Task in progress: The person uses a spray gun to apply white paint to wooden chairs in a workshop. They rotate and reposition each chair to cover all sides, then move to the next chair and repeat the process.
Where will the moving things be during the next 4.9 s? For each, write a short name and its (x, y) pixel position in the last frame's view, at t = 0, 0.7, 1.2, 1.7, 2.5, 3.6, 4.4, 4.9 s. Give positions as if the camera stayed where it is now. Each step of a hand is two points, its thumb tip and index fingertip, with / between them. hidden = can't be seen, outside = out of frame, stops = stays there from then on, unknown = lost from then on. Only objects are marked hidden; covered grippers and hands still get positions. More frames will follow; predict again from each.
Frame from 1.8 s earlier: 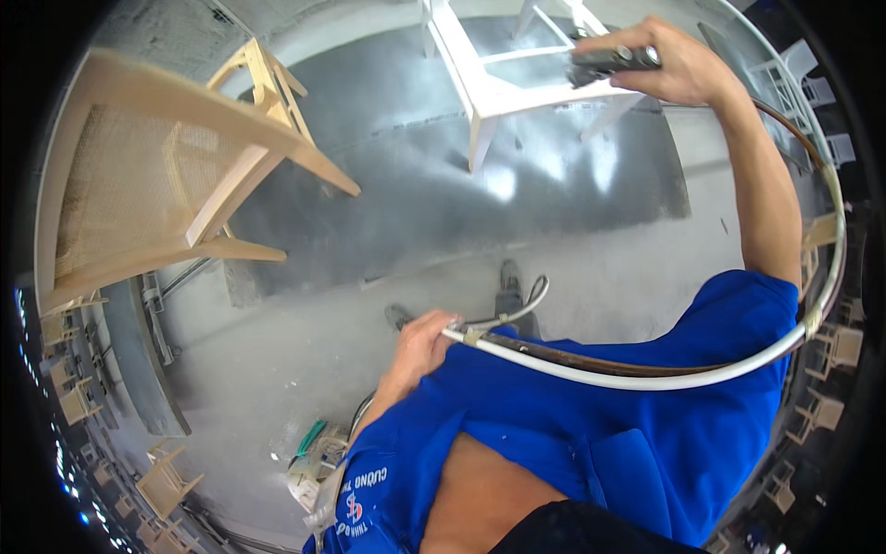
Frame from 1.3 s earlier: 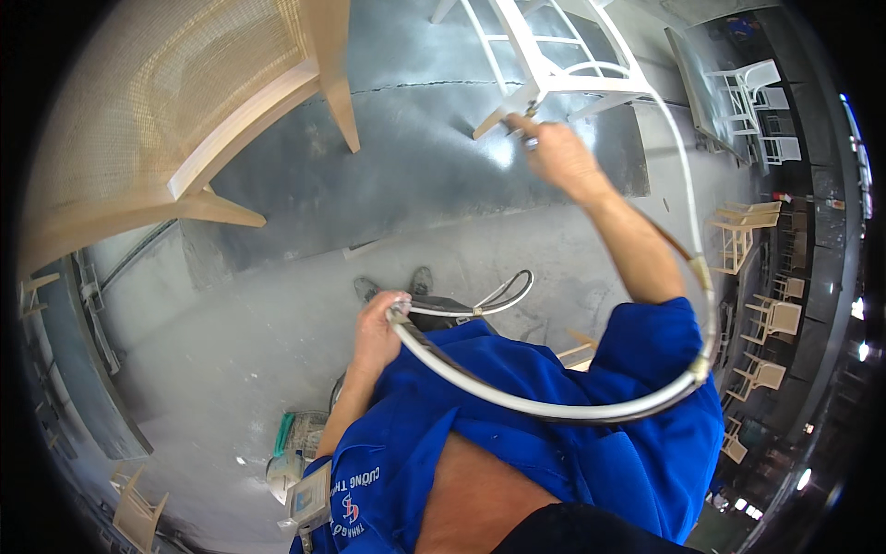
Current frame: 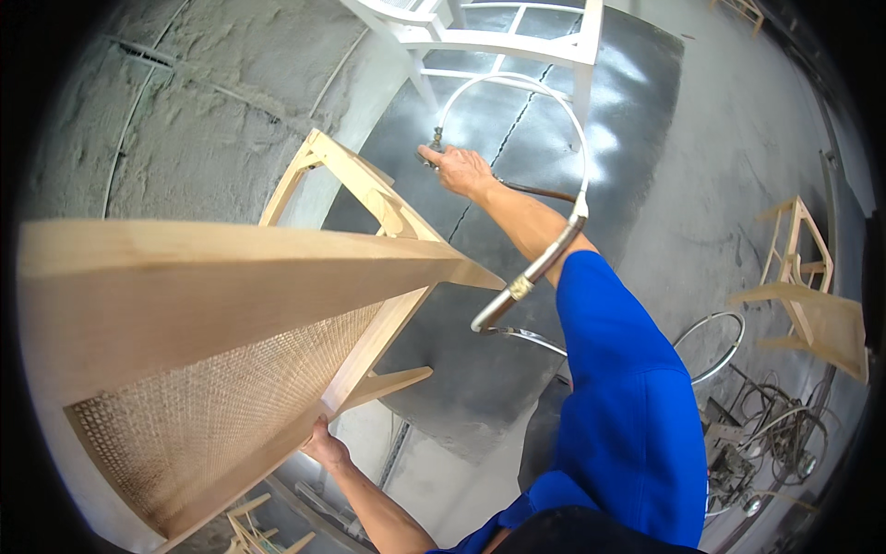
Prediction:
wooden cane-back chair: (291, 319) (311, 282) (290, 274) (249, 232) (231, 205) (251, 267) (243, 225) (242, 180)
metal spray gun: (435, 152) (724, 146) outside (648, 190) hidden (383, 284) (295, 218) (328, 264)
white and brown spray hoses: (554, 252) (712, 398) (760, 219) (709, 378) (625, 15) (457, 364) (398, 306) (500, 403)
left hand: (320, 419)/(307, 408) (355, 371)/(346, 374) (355, 396)/(350, 394) (275, 344)/(262, 362) (283, 328)/(258, 341) (239, 298)/(235, 298) (285, 322)/(270, 323) (258, 287)/(247, 287)
right hand: (444, 169)/(424, 154) (713, 159)/(722, 130) (670, 1)/outside (645, 210)/(643, 179) unknown

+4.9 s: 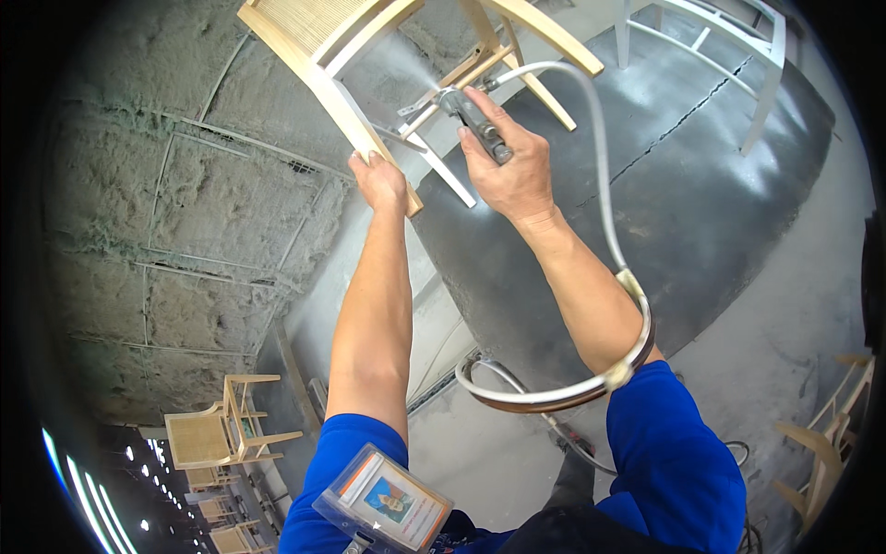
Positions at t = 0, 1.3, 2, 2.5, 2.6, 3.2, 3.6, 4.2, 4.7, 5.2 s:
wooden cane-back chair: (395, 48) (420, 68) (423, 48) (444, 24) (446, 22) outside outside outside outside (426, 2)
metal spray gun: (471, 119) (508, 117) (518, 148) (631, 140) (636, 139) (630, 34) outside hidden hidden (372, 53)
white and brown spray hoses: (602, 385) (571, 226) (621, 283) (651, 232) (657, 231) (689, 116) (789, 155) (811, 104) outside hidden
left hand: (369, 152)/(357, 151) (369, 119)/(366, 132) (356, 94)/(364, 111) (347, 130)/(346, 139) (348, 135)/(346, 144) (390, 189)/(366, 193) (387, 185)/(368, 190) (454, 199)/(426, 199) (513, 163)/(482, 167) (535, 89)/(536, 109)
right hand: (465, 134)/(470, 89) (506, 124)/(503, 105) (522, 151)/(524, 118) (620, 133)/(631, 122) (628, 134)/(640, 121) (629, 36)/(623, 27) outside unknown

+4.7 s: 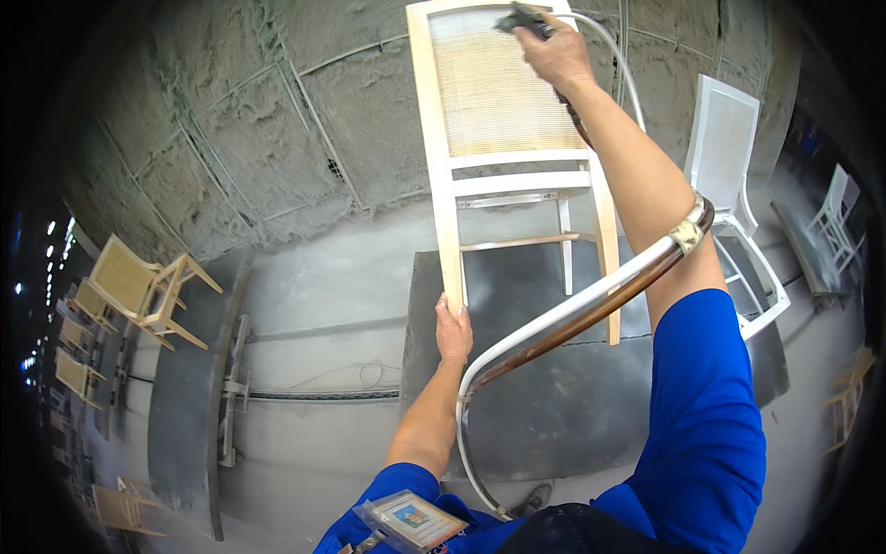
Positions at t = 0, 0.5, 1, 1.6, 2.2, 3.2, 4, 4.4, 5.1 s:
wooden cane-back chair: (515, 173) (502, 157) (537, 168) (551, 204) (499, 276) (581, 262) (606, 322) stops
metal spray gun: (527, 22) (414, 220) (389, 231) (462, 374) (540, 393) (603, 467) (724, 352) (722, 298) (740, 432)
white and brown spray hoses: (637, 270) outside (423, 372) outside (538, 501) outside (738, 476) (733, 493) outside
left hand: (462, 307)/(443, 294) (509, 273)/(504, 283) (522, 292)/(518, 299) (520, 340)/(514, 341) (460, 254)/(445, 266) (478, 344)/(455, 341) (613, 500)/(618, 510) outside outside
right hand: (531, 24)/(529, 11) (422, 227)/(401, 198) (392, 239)/(384, 226) (456, 393)/(461, 351) (534, 397)/(548, 381) (598, 471)/(615, 453) (722, 357)/(723, 336) (720, 304)/(718, 283) (749, 425)/(744, 409)

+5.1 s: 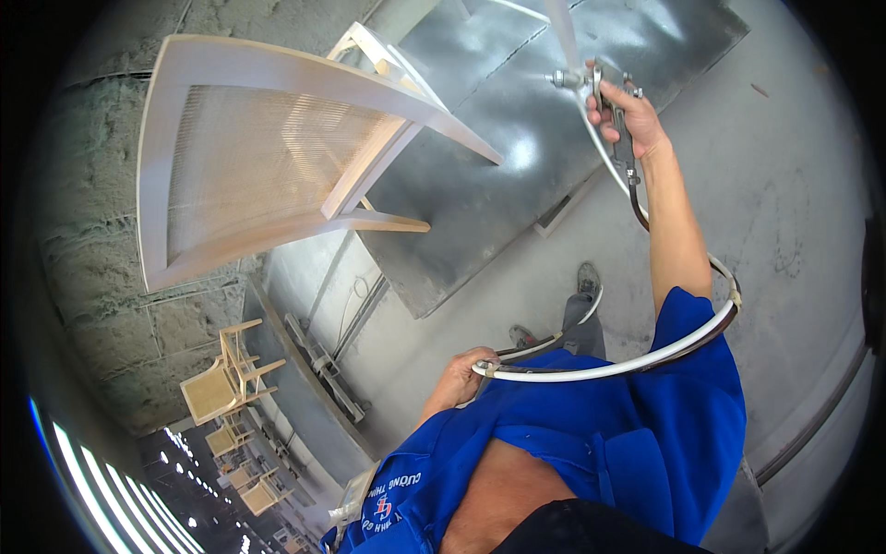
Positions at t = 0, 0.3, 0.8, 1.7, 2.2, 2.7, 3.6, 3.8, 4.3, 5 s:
metal spray gun: (604, 100) (606, 140) (530, 257) (487, 290) (520, 281) (499, 281) (466, 216) (485, 234) (479, 225) (308, 314)
white and brown spray hoses: (678, 346) (646, 375) (489, 450) (469, 423) (472, 421) (503, 433) (517, 377) (518, 387) (492, 382) (396, 498)
left hand: (488, 367)/(496, 360) (474, 370)/(481, 366) (409, 390)/(414, 387) (394, 399)/(396, 395) (383, 408)/(385, 401) (404, 395)/(407, 388) (406, 404)/(408, 397) (404, 414)/(405, 406) (392, 425)/(392, 419) (361, 378)/(361, 373)
right hand: (604, 85)/(589, 72) (591, 123)/(585, 117) (534, 274)/(552, 241) (470, 285)/(494, 269) (510, 271)/(517, 269) (493, 281)/(508, 247) (447, 219)/(458, 203) (463, 231)/(470, 218) (465, 231)/(473, 216) (327, 324)/(288, 303)

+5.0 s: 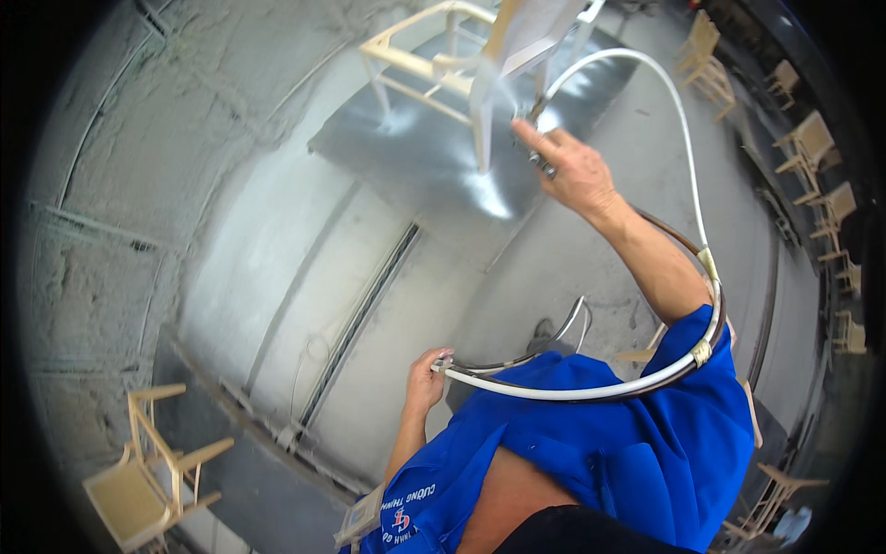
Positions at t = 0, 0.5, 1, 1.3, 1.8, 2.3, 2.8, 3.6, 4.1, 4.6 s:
wooden cane-back chair: (471, 62) (471, 62) (471, 62) (471, 62) (471, 62) (512, 60) (505, 43) (513, 12) (497, 5) (476, 5)
metal spray gun: (534, 143) (603, 79) outside (669, 18) (573, 136) (642, 124) (656, 30) (599, 76) outside outside
white and brown spray hoses: (664, 377) (686, 298) (780, 265) (796, 243) (675, 201) (727, 139) (719, 100) (694, 114) (739, 44) (710, 12)
left hand: (444, 362)/(449, 350) (494, 322)/(501, 308) (571, 287)/(581, 265) (532, 288)/(527, 263) (405, 127)/(396, 114) (396, 83)/(396, 61) (440, 140)/(407, 132) (477, 123)/(452, 104) (533, 127)/(512, 112) (541, 97)/(529, 85)
right hand: (547, 160)/(518, 123) (601, 89)/(595, 65) outside (674, 36)/(652, 7) (585, 142)/(563, 129) (645, 131)/(637, 117) (656, 36)/(650, 18) (606, 82)/(591, 70) outside outside

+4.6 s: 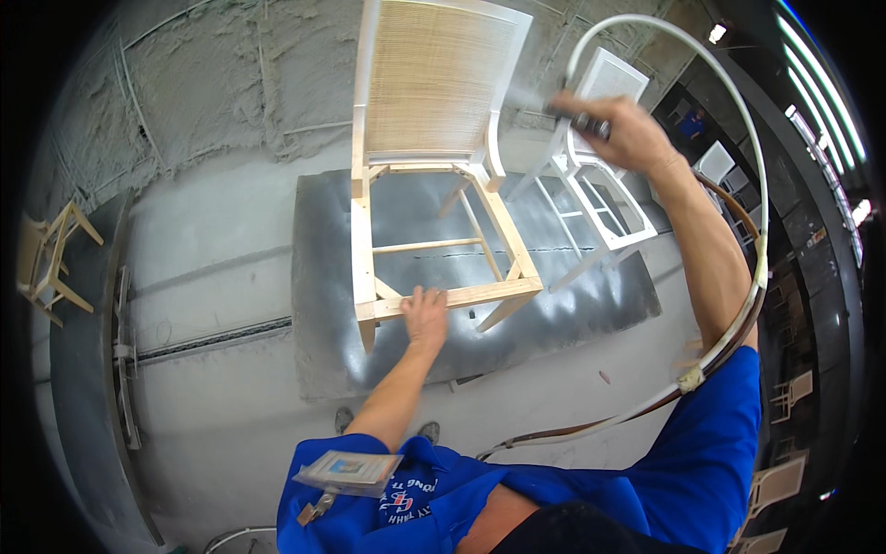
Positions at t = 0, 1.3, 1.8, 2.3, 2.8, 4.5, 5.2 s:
wooden cane-back chair: (429, 173) (431, 193) (404, 174) (407, 166) (388, 151) (434, 155) (510, 182)
metal spray gun: (579, 119) (315, 189) (551, 274) (419, 233) (412, 259) (464, 261) (533, 373)
white and brown spray hoses: (720, 353) (502, 292) (427, 460) (429, 383) (412, 390) (498, 378) (488, 492)
left hand: (447, 315)/(442, 295) (432, 317)/(435, 312) (415, 251)/(420, 251) (375, 87)/(360, 74) (366, 74)/(358, 53) (350, 73)/(346, 61) (377, 161)/(367, 146)
right hand: (581, 133)/(552, 108) (318, 197)/(310, 189) (532, 277)/(559, 248) (419, 225)/(421, 220) (402, 260)/(413, 248) (458, 260)/(478, 246) (532, 365)/(544, 362)

